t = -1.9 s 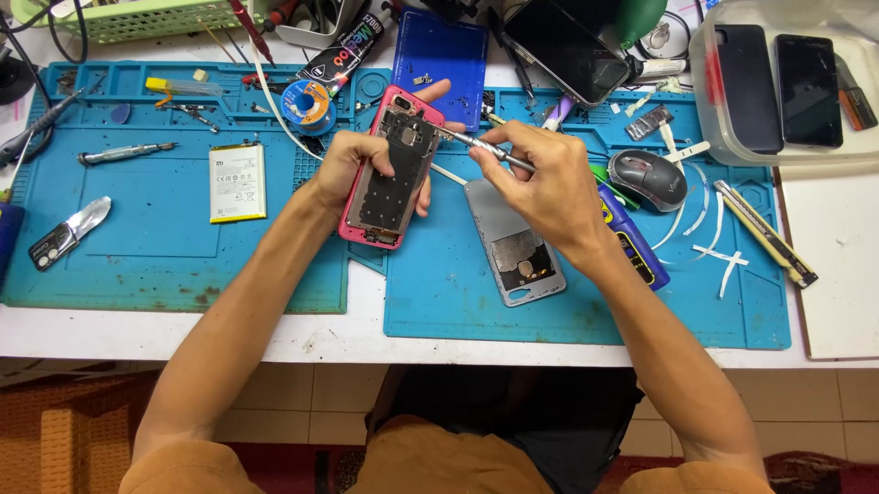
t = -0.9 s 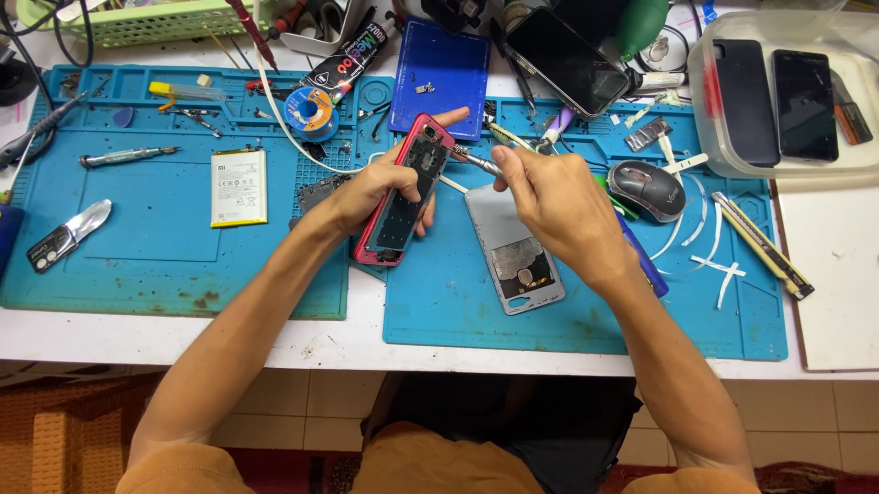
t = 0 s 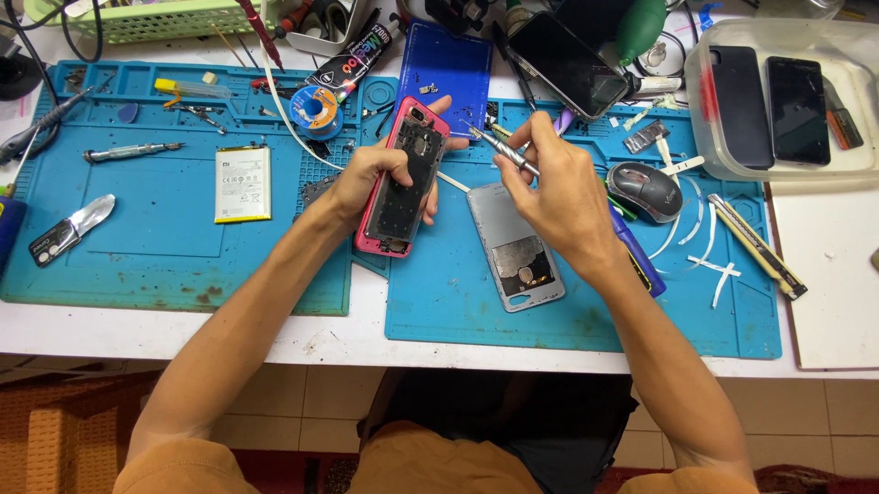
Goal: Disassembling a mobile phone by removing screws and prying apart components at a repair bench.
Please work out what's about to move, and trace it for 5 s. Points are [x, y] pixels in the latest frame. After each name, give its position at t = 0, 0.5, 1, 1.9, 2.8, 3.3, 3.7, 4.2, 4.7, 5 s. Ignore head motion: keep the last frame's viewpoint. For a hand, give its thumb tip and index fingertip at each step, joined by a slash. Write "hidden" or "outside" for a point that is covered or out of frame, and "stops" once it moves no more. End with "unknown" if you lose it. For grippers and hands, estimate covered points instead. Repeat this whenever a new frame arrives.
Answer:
phone body with black screen: [402, 178] [398, 175] [395, 162] [411, 156] [438, 144] [462, 159] [467, 159] [484, 158] [490, 164] [497, 169]
pink phone frame: [402, 177] [398, 173] [395, 161] [411, 154] [443, 139] [477, 163] [489, 164] [509, 160] [516, 155] [523, 156]
silver precision screwdriver: [505, 151] [494, 157] [504, 163] hidden hidden [503, 225] stops
left hand: [406, 184]/[453, 102] [400, 176]/[459, 105] [399, 154]/[443, 99] [364, 103]/[381, 60] [442, 174]/[420, 63] [475, 210]/[452, 84] [479, 215]/[458, 92] [486, 216]/[457, 103] [488, 222]/[466, 115] [491, 226]/[475, 123]
right hand: [503, 162]/[509, 149] [487, 166]/[492, 152] [493, 161]/[511, 168] [414, 243]/[424, 164] [458, 214]/[451, 141] [500, 163]/[502, 101] [496, 164]/[495, 115] [518, 155]/[506, 121] [536, 154]/[513, 137] [540, 159]/[525, 147]

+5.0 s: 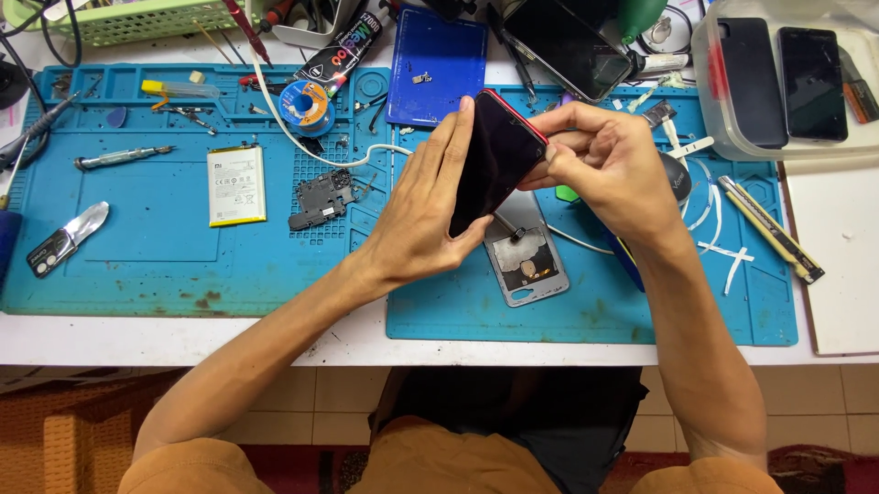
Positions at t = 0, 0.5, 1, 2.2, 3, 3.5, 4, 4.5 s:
phone body with black screen: [492, 159] [447, 176] [435, 153] [426, 165] [428, 169] [429, 171] [426, 170] [419, 160]
pink phone frame: [519, 144] [451, 175] [435, 151] [426, 163] [428, 168] [429, 170] [426, 169] [419, 158]
silver precision screwdriver: [504, 222] [504, 222] [495, 210] [501, 157] [503, 158] [496, 156] [506, 161] [507, 150]
left hand: [489, 219]/[467, 112] [417, 207]/[470, 109] [386, 145]/[485, 123] [424, 170]/[451, 111] [434, 171]/[451, 91] [444, 177]/[455, 87] [445, 175]/[456, 88] [428, 161]/[447, 135]
right hand: [537, 147]/[521, 135] [524, 144]/[503, 102] [507, 216]/[516, 208] [492, 164]/[502, 161] [489, 165]/[506, 167] [509, 147]/[516, 184] [486, 181]/[502, 138] [496, 163]/[518, 162]

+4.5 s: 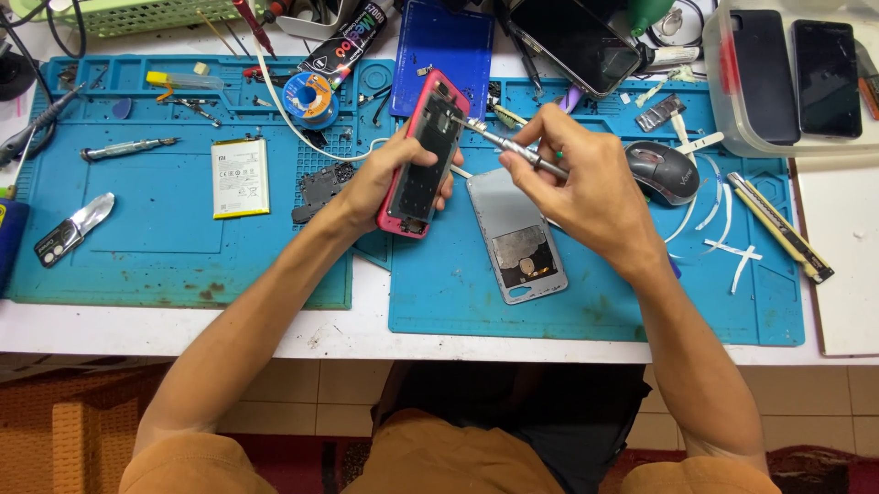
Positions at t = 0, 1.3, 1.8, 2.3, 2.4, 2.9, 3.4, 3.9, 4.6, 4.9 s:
phone body with black screen: [424, 155] [398, 139] [406, 153] [406, 145] [402, 140] [415, 146] [434, 135] [426, 125] [389, 105] [396, 116]
pink phone frame: [424, 154] [403, 137] [414, 151] [416, 143] [412, 138] [425, 144] [447, 128] [505, 94] [505, 136] [552, 112]
silver precision screwdriver: [514, 147] [475, 189] [466, 187] [477, 213] stops
phone motherboard: hidden hidden hidden hidden hidden hidden hidden [425, 59] [399, 40] [405, 55]
white battery with yellow edges: hidden hidden hidden hidden hidden hidden hidden [434, 145] [390, 124] [397, 130]
left hand: [433, 157]/[453, 131] [366, 89]/[453, 112] [356, 106]/[467, 133] [361, 86]/[466, 121] [353, 83]/[461, 117] [391, 120]/[384, 61] [452, 151]/[415, 53] [415, 134]/[434, 67] [402, 101]/[390, 48] [395, 104]/[399, 76]
right hand: [503, 160]/[524, 158] [476, 202]/[490, 189] [476, 187]/[492, 178] [484, 166]/[488, 158] [487, 159]/[491, 153] [420, 226]/[447, 137] [460, 192]/[460, 122] [535, 138]/[508, 96] [519, 133]/[500, 101] [560, 92]/[516, 96]

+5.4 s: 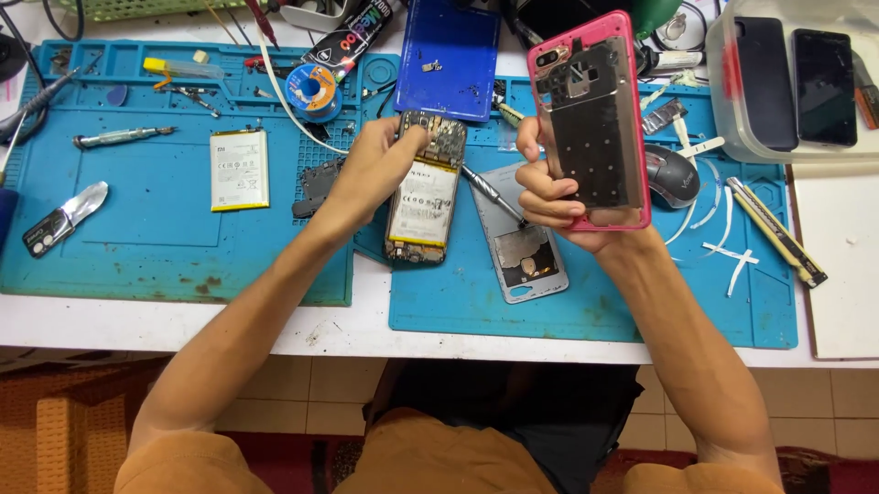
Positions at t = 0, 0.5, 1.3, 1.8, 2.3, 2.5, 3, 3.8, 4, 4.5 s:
phone body with black screen: [424, 188] [424, 214] [420, 231] [420, 231] [420, 231] [420, 231] [422, 212] [427, 190] [436, 175] [442, 180]
pink phone frame: [592, 126] [556, 135] [476, 89] [441, 143] [465, 133] [474, 136] [535, 175] [526, 181] stops
phone motherboard: [435, 139] [433, 166] hidden hidden hidden hidden [430, 164] [437, 141] [444, 124] [456, 133]
white battery with yellow edges: [423, 203] [422, 226] [419, 231] [419, 231] [419, 231] [419, 231] [419, 225] [420, 209] [430, 193] [436, 200]
left hand: [427, 134]/[427, 154] [415, 168]/[389, 203] [446, 128]/[446, 129] [442, 125]/[448, 84] [435, 116]/[441, 101] [443, 126]/[450, 107] [452, 186]/[408, 127] [454, 180]/[430, 123] [460, 156]/[436, 110] [425, 113]/[459, 114]
right hand: [564, 130]/[526, 144] [559, 122]/[508, 138] [507, 140]/[508, 125] [503, 144]/[500, 132] [524, 132]/[506, 104] [507, 143]/[526, 72] [552, 155]/[561, 87] [488, 158]/[481, 144] [481, 163]/[480, 155] [476, 166]/[484, 155]

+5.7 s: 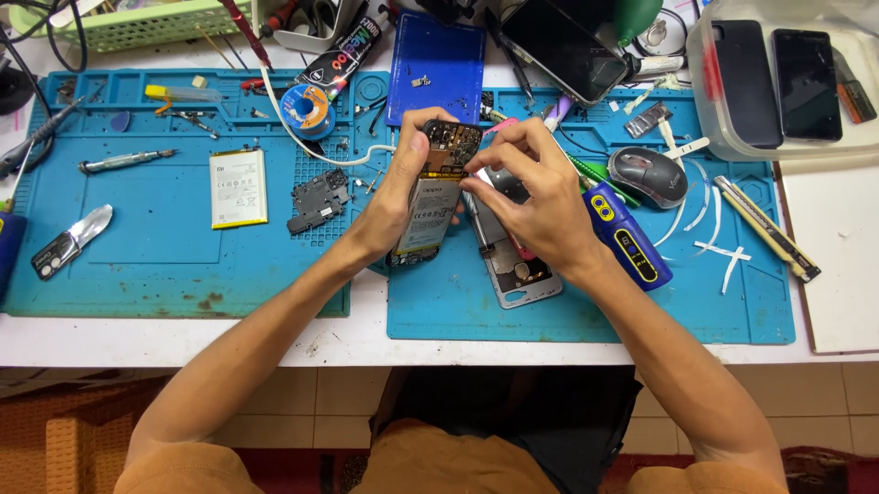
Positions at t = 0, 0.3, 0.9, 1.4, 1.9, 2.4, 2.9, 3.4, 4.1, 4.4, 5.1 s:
phone body with black screen: [435, 192] [435, 191] [435, 196] [437, 193] [432, 193] [431, 196] [427, 206] [429, 212] [426, 209] [412, 173] [426, 186]
phone motherboard: [450, 147] [451, 147] [452, 152] [452, 150] [450, 149] [452, 149] [456, 165] [463, 174] [491, 149] [513, 147] [501, 145]
white battery with yellow edges: [430, 214] [429, 213] [433, 218] [434, 218] [430, 220] [427, 220] [422, 231] [424, 235] [421, 226] [410, 191] [423, 206]
left hand: [420, 141]/[461, 126] [418, 142]/[459, 128] [447, 160]/[461, 119] [450, 175]/[466, 122] [443, 174]/[456, 125] [448, 178]/[467, 127] [451, 191]/[479, 145] [454, 197]/[488, 153] [435, 137]/[481, 182] [378, 95]/[457, 143] [403, 116]/[471, 172]
right hand: [466, 175]/[471, 168] [464, 174]/[467, 166] [468, 178]/[472, 172] [469, 179]/[471, 177] [467, 174]/[472, 172] [465, 181]/[475, 165] [480, 170]/[481, 160] [484, 181]/[492, 179] [515, 156]/[523, 155] [531, 148]/[539, 129] [462, 178]/[467, 171]

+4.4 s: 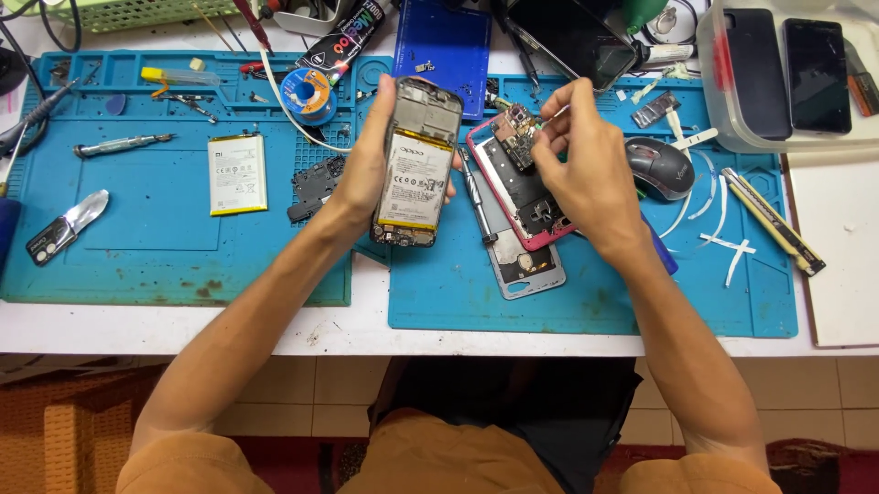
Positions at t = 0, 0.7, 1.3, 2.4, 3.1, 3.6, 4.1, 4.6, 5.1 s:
phone body with black screen: [416, 162] [430, 176] [419, 160] [381, 132] [376, 131] [400, 146] [524, 103] [759, 96] [803, 88]
pink phone frame: [522, 180] [522, 180] [522, 180] [514, 185] [511, 185] [509, 194] [646, 142] outside [829, 81]
phone motherboard: [519, 137] [507, 135] [496, 133] [501, 136] [493, 142] [493, 151] [637, 90] hidden hidden
white battery with yellow edges: [415, 181] [428, 196] [495, 190] [517, 181] [504, 183] [503, 187] [648, 130] outside [838, 80]
left hand: [384, 81]/[463, 132] [408, 103]/[477, 162] [387, 84]/[462, 136] [367, 87]/[369, 55] [361, 81]/[364, 64] [394, 103]/[390, 89] [516, 55]/[523, 47] [792, 33]/[787, 11] [839, 29]/[826, 15]
right hand: [538, 138]/[546, 119] [467, 168]/[473, 160] [505, 137]/[516, 125] [507, 144]/[526, 118] [488, 207]/[505, 133] [484, 200]/[506, 136] [606, 148]/[632, 96] [859, 56]/outside [849, 44]/[868, 48]

